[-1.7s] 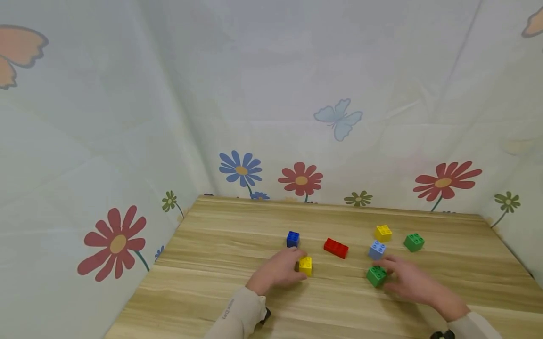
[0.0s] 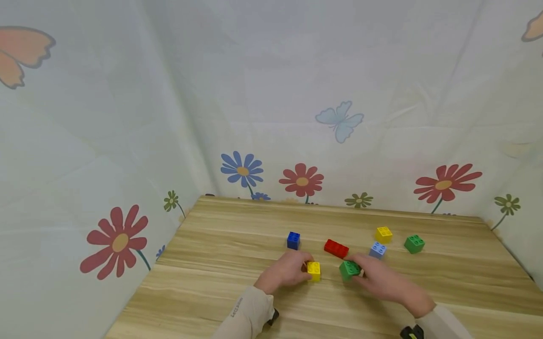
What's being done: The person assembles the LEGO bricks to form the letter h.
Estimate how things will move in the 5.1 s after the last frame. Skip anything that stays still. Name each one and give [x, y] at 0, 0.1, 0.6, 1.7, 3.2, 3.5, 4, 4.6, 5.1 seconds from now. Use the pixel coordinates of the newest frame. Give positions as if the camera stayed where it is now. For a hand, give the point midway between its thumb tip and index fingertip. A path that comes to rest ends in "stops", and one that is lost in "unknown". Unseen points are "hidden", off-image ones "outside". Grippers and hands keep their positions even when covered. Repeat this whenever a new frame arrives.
green square brick: [350, 270] [347, 268] [333, 264] [319, 264] [315, 263] [315, 263] [314, 264] [316, 259] [317, 258]
right hand: [340, 267] [338, 265] [323, 261] [310, 261] [307, 260] [307, 260] [308, 260] [309, 256] [310, 255]

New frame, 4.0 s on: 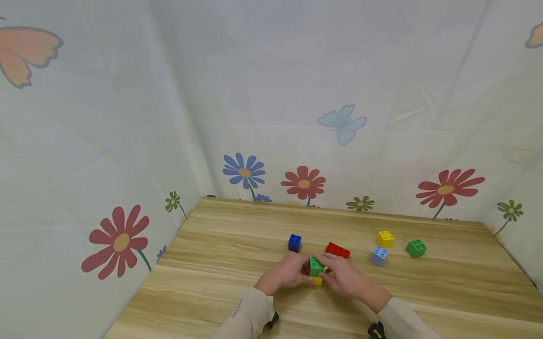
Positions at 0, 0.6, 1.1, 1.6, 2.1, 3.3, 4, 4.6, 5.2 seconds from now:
left hand: [308, 273] [310, 269] [310, 268] [310, 268] [310, 269] [292, 262] [291, 255] [291, 239] [293, 238]
right hand: [309, 262] [310, 259] [311, 258] [312, 257] [313, 257] [343, 258] [355, 255] [368, 250] [370, 248]

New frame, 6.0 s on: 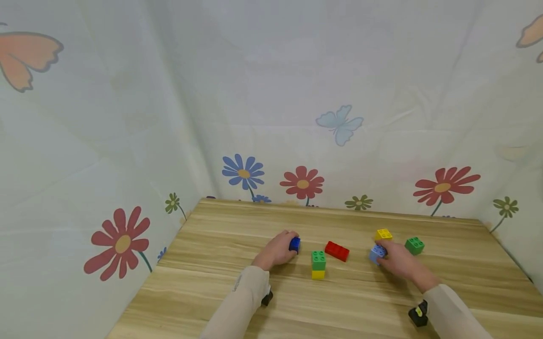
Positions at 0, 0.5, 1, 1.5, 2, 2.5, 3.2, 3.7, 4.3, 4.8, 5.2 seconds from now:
dark blue square brick: [294, 244] [294, 251] [292, 257] [294, 265] [295, 269] [298, 272] [302, 275] [306, 280] [319, 290] [355, 279] [375, 268]
light blue square brick: [378, 253] [377, 254] [378, 257] [378, 258] [378, 258] [379, 259] [379, 260] [375, 262] [374, 265] [376, 266] [383, 264]
left hand: [292, 242] [292, 248] [291, 255] [292, 264] [293, 269] [296, 271] [301, 275] [305, 280] [318, 287] [353, 277] [371, 265]
right hand: [368, 249] [368, 251] [368, 253] [368, 254] [369, 255] [369, 255] [368, 256] [364, 258] [363, 261] stops

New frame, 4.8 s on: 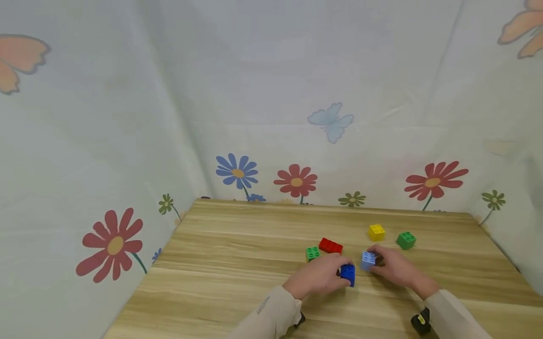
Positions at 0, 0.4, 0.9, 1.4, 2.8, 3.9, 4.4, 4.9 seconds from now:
dark blue square brick: [348, 274] [367, 263] [369, 257] [371, 254] [374, 251] stops
left hand: [346, 273] [363, 260] [366, 253] [368, 251] stops

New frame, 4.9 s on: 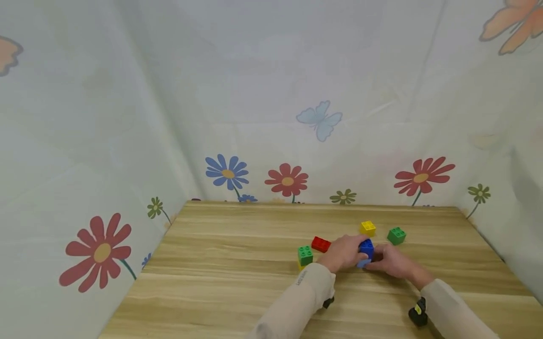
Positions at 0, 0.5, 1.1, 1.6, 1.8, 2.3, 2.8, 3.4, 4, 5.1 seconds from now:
left hand: [362, 246] [358, 245] [350, 246] [341, 244] [334, 242] [312, 239] [305, 245] [301, 251] [298, 256] [298, 257]
right hand: [356, 259] [355, 258] [356, 256] [361, 259] [363, 260] [365, 265] [362, 270] [340, 265] [324, 256] [316, 250]

